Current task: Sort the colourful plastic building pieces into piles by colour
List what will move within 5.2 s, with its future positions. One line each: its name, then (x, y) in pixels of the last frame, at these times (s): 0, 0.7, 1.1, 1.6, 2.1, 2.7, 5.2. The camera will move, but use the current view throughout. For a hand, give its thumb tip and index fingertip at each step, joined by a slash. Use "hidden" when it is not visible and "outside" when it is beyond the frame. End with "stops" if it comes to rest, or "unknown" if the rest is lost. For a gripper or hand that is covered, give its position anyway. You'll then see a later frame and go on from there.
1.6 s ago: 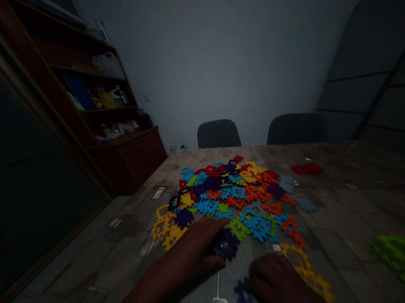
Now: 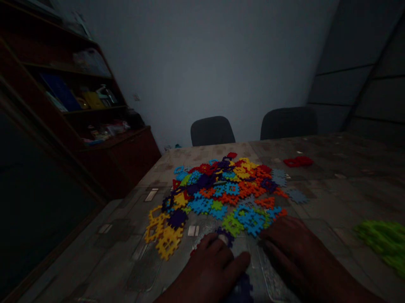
purple square grid piece: (241, 289) (238, 287) (236, 286) (243, 289) (229, 282) stops
purple square piece with round hole: (223, 237) (223, 237) (223, 237) (223, 237) (221, 242) (234, 245) hidden
right hand: (268, 240)/(261, 247) (261, 255)/(262, 267) (263, 252)/(264, 266) (263, 249)/(264, 262) (258, 249)/(260, 263) (260, 257)/(246, 238) unknown

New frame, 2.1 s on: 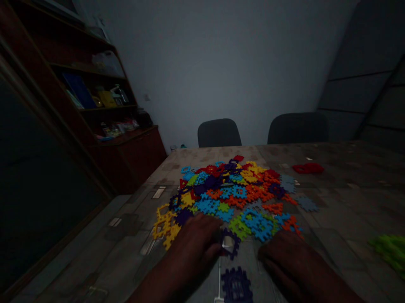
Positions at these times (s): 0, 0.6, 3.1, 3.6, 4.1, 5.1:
purple square piece with round hole: (228, 243) (242, 247) hidden (272, 285) stops
purple square lattice piece: hidden hidden (209, 219) (214, 221) (242, 235) (239, 284)
left hand: (219, 248)/(227, 235) (238, 266)/(236, 219) (201, 220)/(208, 197) (214, 219)/(219, 212) (234, 232)/(236, 235) (246, 261)/(245, 268)
right hand: (266, 254)/(268, 269) (268, 262)/(254, 242) unknown

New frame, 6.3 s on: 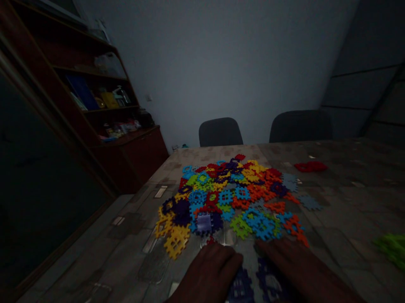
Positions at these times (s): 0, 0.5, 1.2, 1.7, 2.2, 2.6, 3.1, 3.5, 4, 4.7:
purple square piece with round hole: (168, 205) (168, 205) (168, 205) (170, 209) (197, 218) (238, 255) (265, 263) (273, 284) stops
left hand: (245, 294)/(244, 259) (248, 295)/(248, 264) (204, 229)/(207, 215) (173, 213)/(178, 200) (192, 207)/(194, 194) (232, 250)/(225, 235) (233, 260)/(235, 242) (223, 252)/(234, 245) outside/(249, 257) outside/(249, 256)
right hand: (274, 287)/(253, 244) (281, 295)/(250, 248) (274, 282)/(245, 256) (269, 277)/(248, 256) (273, 275)/(256, 246) (265, 279)/(247, 250) (275, 259)/(255, 246) (273, 268)/(262, 270) (273, 295)/(258, 269) outside/(259, 266)

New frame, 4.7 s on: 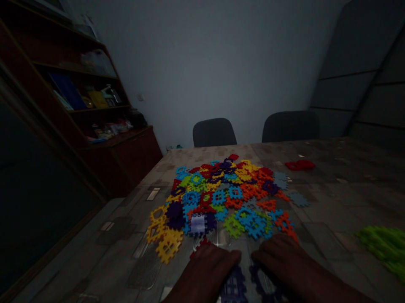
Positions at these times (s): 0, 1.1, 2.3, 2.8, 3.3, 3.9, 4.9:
purple square window piece: (270, 187) (267, 187) (230, 269) (232, 272) (232, 283) stops
left hand: outside/(242, 255) (218, 261)/(222, 235) (239, 293)/(237, 242) (241, 298)/(238, 249) (225, 292)/(239, 259) (230, 300)/(238, 251) outside/(241, 252)
right hand: outside/(251, 264) (269, 194)/(273, 193) (244, 277)/(235, 260) (246, 269)/(240, 263) unknown

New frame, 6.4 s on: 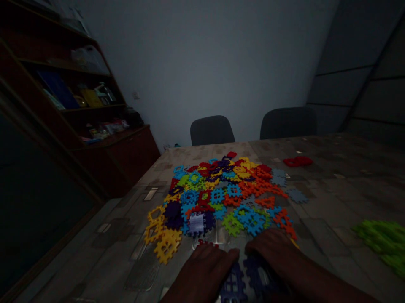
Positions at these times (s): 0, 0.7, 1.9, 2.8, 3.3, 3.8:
purple square piece with round hole: (261, 277) (265, 277) (359, 214) (350, 183) (342, 180) (342, 178)
purple square window piece: (232, 282) (232, 282) (258, 252) (333, 188) (330, 183) (329, 182)
left hand: outside/(239, 253) outside/(240, 253) (244, 262)/(255, 213) (327, 195)/(319, 185) (324, 190)/(316, 181) (324, 190)/(317, 179)
right hand: (262, 296)/(242, 254) (268, 295)/(239, 249) (336, 233)/(303, 186) (330, 197)/(314, 176) (319, 188)/(309, 177) (321, 187)/(309, 174)

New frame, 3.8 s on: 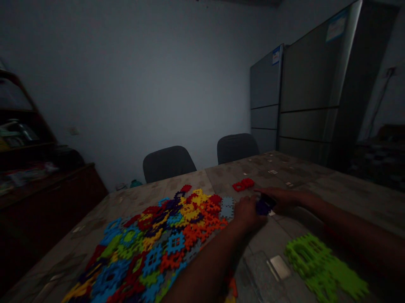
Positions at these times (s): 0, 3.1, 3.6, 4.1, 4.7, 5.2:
purple square window piece: (261, 208) hidden (255, 214) stops
light blue building piece: hidden hidden (199, 291) (199, 291) (195, 292) outside
right hand: (264, 208)/(255, 196) (245, 226)/(231, 213) unknown

